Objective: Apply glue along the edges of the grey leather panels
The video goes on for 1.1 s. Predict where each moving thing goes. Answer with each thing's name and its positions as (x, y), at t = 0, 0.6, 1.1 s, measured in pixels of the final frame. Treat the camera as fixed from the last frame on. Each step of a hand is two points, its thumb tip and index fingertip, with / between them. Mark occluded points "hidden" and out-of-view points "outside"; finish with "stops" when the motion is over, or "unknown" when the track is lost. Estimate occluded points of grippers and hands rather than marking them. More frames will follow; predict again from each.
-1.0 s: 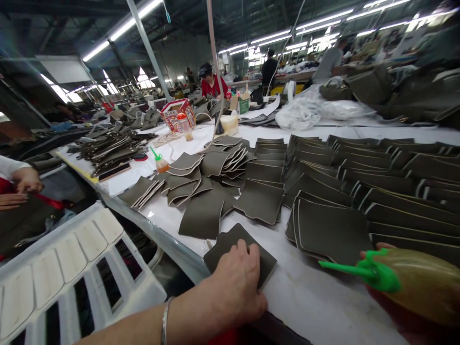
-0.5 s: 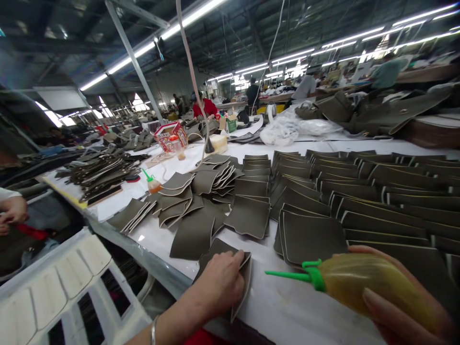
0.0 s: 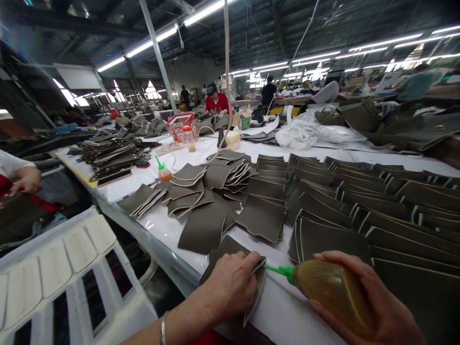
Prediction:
left hand: (251, 275)/(260, 266) (254, 277)/(258, 278) (255, 277)/(261, 273)

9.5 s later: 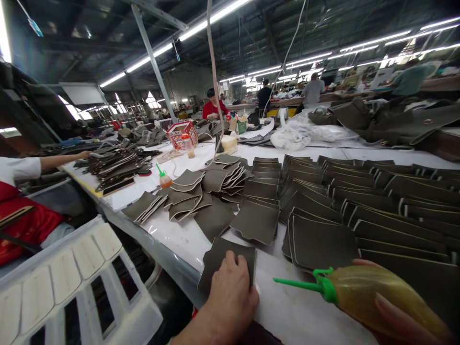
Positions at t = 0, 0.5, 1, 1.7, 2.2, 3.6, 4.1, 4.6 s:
glue squeeze bottle with green nozzle: hidden hidden (324, 279) (299, 264) (301, 266) hidden (300, 297) (301, 277)
left hand: (248, 289)/(245, 270) (250, 293)/(246, 269) (237, 271)/(248, 259) (238, 271)/(249, 260) (240, 274)/(249, 260) (239, 274)/(246, 263) (239, 275)/(248, 260) (239, 274)/(249, 260)

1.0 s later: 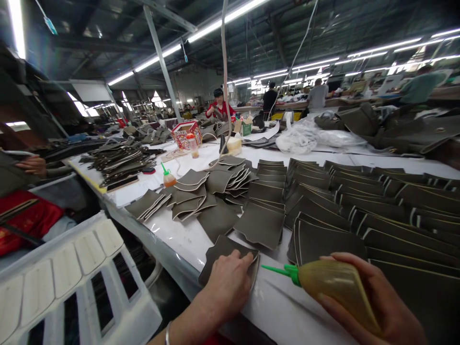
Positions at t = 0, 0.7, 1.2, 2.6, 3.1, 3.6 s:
glue squeeze bottle with green nozzle: (335, 287) (308, 271) (309, 273) hidden (307, 305) (309, 284)
right hand: (320, 287)/(328, 258) (296, 275)/(303, 250) (300, 277)/(307, 252) unknown

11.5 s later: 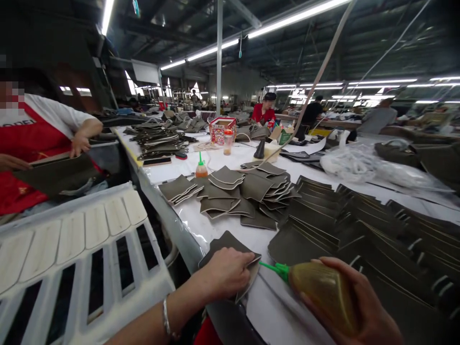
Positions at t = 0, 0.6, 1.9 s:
glue squeeze bottle with green nozzle: (321, 291) (314, 283) (315, 287)
left hand: (243, 269)/(258, 259) (244, 271)/(250, 270) (245, 270)/(256, 261)
right hand: (308, 290)/(320, 264) (299, 288)/(308, 260) (302, 288)/(311, 264)

